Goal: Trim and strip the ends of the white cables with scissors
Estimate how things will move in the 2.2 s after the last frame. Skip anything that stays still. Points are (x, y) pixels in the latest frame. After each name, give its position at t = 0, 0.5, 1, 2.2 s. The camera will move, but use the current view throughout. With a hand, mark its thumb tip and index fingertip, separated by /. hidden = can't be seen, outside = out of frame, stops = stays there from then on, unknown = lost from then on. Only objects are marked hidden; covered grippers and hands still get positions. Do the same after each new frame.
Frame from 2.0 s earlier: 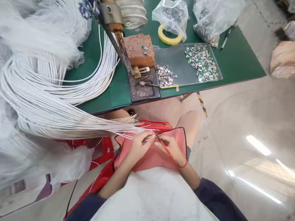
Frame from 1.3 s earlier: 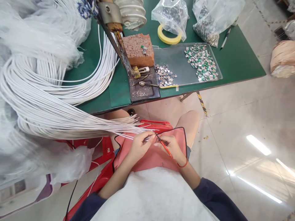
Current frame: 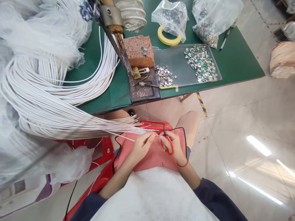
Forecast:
red-handled scissors: (168, 141) (167, 142) (170, 139) (163, 145)
right hand: (160, 137)/(160, 140) (158, 138)/(158, 138) (163, 134)/(163, 133) (153, 143)/(153, 143)

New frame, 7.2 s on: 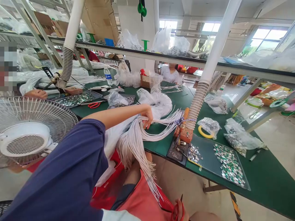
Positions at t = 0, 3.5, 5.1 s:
red-handled scissors: hidden (151, 159) outside
left hand: (146, 126)/(150, 127) (136, 140)/(138, 137) (158, 182)/(161, 184)

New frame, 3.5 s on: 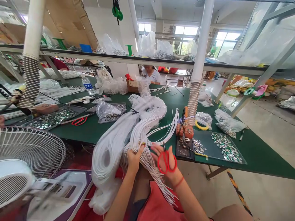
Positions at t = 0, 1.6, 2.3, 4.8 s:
red-handled scissors: (166, 161) (209, 211) (220, 220) hidden
bundle of white cables: (141, 147) (147, 151) (143, 150) hidden
left hand: (144, 147)/(144, 144) (173, 182)/(176, 183) (183, 184)/(180, 184) unknown
right hand: (171, 146)/(155, 148) (208, 193)/(202, 190) (218, 204)/(210, 198) outside/(180, 192)

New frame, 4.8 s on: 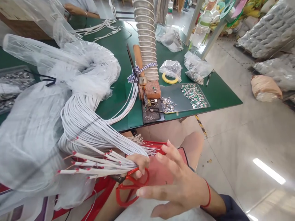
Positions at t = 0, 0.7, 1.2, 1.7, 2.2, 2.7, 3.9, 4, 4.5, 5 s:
red-handled scissors: hidden hidden (135, 175) (135, 177) (135, 178) (136, 176) (141, 177) (142, 174) (143, 174) (147, 162)
bundle of white cables: hidden hidden (97, 132) (98, 132) (98, 133) (97, 132) (125, 143) (128, 142) (124, 141) (106, 131)
right hand: (150, 219)/(138, 190) (175, 197)/(169, 165) (177, 179)/(171, 146) (174, 179)/(164, 148) (176, 183)/(153, 168) (171, 139)/(165, 141) (161, 147)/(161, 145) (161, 147)/(161, 145) (162, 147)/(162, 145) (165, 147)/(165, 145)

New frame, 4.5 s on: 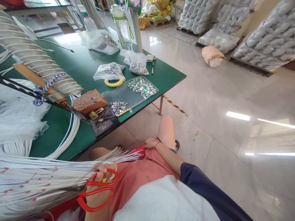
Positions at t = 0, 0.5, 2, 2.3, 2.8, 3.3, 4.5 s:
red-handled scissors: (94, 190) (110, 174) (107, 178) (117, 174) (128, 163) (137, 153) (142, 138)
bundle of white cables: (44, 175) (27, 176) (16, 181) (24, 178) (29, 176) (28, 179) (24, 178)
left hand: (102, 171)/(105, 175) (115, 159)/(114, 163) (111, 162)/(113, 165) (122, 160)/(121, 164) (129, 154)/(129, 154) (125, 156)/(127, 149) (128, 153)/(133, 155)
right hand: (144, 148)/(144, 146) (148, 146)/(148, 144) (147, 146)/(148, 146) (141, 150)/(137, 146) (130, 165)/(125, 151) (131, 155)/(129, 146) (138, 140)/(138, 131)

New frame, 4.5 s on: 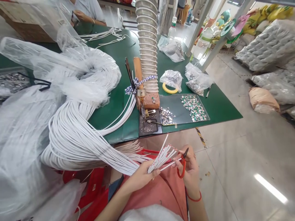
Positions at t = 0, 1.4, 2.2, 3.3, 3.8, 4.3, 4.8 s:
red-handled scissors: (182, 164) (172, 170) (178, 167) (168, 176) stops
bundle of white cables: (85, 141) (84, 143) hidden (91, 145) (88, 143) stops
left hand: (162, 170)/(162, 173) (160, 166)/(159, 167) unknown
right hand: (176, 161)/(179, 152) (167, 169)/(168, 159) (172, 164)/(171, 158) (162, 170)/(160, 168) stops

